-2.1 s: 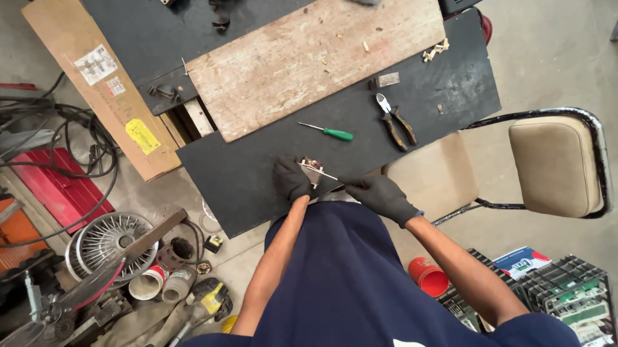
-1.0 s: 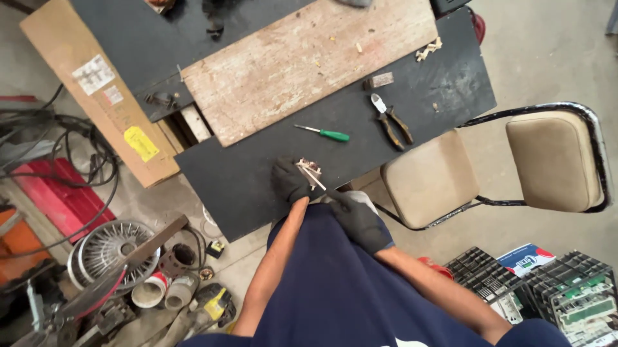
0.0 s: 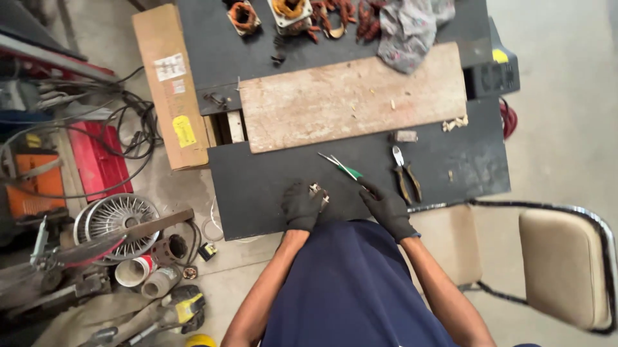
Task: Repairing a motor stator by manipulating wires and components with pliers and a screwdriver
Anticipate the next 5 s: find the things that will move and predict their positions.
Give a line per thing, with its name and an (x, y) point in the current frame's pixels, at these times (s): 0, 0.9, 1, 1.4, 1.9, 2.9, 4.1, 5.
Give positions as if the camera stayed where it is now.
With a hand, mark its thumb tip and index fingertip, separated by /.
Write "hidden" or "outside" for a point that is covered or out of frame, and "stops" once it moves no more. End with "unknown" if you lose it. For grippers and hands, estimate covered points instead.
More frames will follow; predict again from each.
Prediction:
long red-handled screwdriver: (355, 179) (359, 157) (360, 160) (355, 184) (353, 211) (305, 183) hidden (329, 196)
left hand: (324, 189)/(310, 189) (302, 179)/(297, 183) (327, 197)/(310, 186) (325, 206)/(319, 182) (301, 178)/(301, 187) (304, 183)/(298, 188) (300, 172)/(301, 182) (304, 171)/(310, 184)
right hand: (361, 190)/(361, 179) (364, 169)/(361, 156) (366, 172)/(363, 160) (357, 193)/(357, 181) (370, 221)/(362, 208) (273, 158)/(291, 161) (322, 204)/(328, 205) (335, 207)/(340, 211)

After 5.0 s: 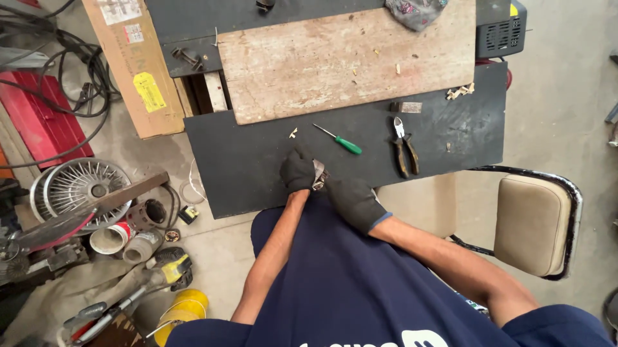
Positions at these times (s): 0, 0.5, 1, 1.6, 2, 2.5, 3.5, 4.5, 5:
long red-handled screwdriver: (326, 176) (336, 192) (372, 193) (358, 210) (357, 204) (357, 203) (357, 201) (345, 165) (346, 194)
left hand: (297, 146)/(303, 158) (299, 145)/(305, 159) (288, 151)/(293, 162) (306, 150)/(302, 160) (299, 157)/(296, 168) stops
right hand: (333, 189)/(337, 192) (336, 202)/(333, 190) (378, 207)/(371, 192) (365, 226)/(357, 207) (371, 225)/(362, 208) (371, 224)/(361, 208) (374, 220)/(362, 204) (361, 158)/(354, 162) (357, 213)/(353, 205)

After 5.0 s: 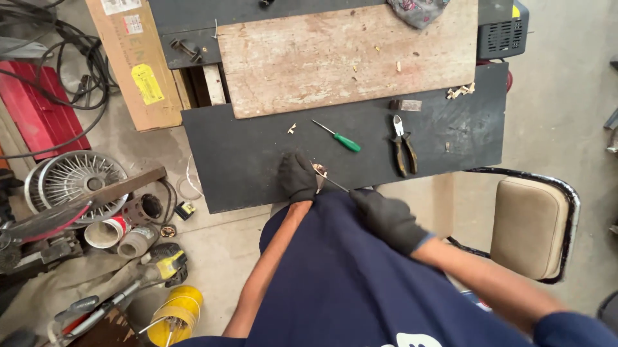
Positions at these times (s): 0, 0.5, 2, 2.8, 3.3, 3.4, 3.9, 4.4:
long red-handled screwdriver: (347, 191) (351, 189) (362, 205) (350, 196) (355, 163) (354, 157) (349, 186) (349, 151)
right hand: (357, 210)/(353, 202) (365, 204)/(361, 193) (370, 221)/(368, 209) (353, 210)/(350, 205) (365, 165)/(366, 164) (365, 151)/(356, 147) (357, 202)/(350, 186) (354, 149)/(352, 144)

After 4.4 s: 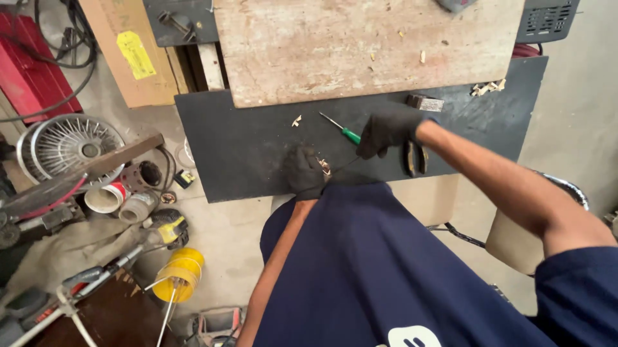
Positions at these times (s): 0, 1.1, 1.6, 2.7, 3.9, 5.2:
small motor stator with copper windings: (323, 168) (325, 168) (326, 170) (317, 172) (297, 161) (298, 169)
long red-handled screwdriver: (357, 158) (345, 193) (368, 189) (359, 179) (358, 199) (326, 212)
left hand: (309, 155)/(309, 152) (312, 153)/(307, 150) (312, 154)/(307, 149) (294, 169)/(287, 167) (305, 165)/(269, 150) (288, 175)/(281, 152)
right hand: (362, 157)/(361, 149) (339, 206)/(338, 198) (373, 195)/(374, 188) (366, 195)/(366, 179) (366, 215)/(364, 195) (338, 229)/(335, 210)

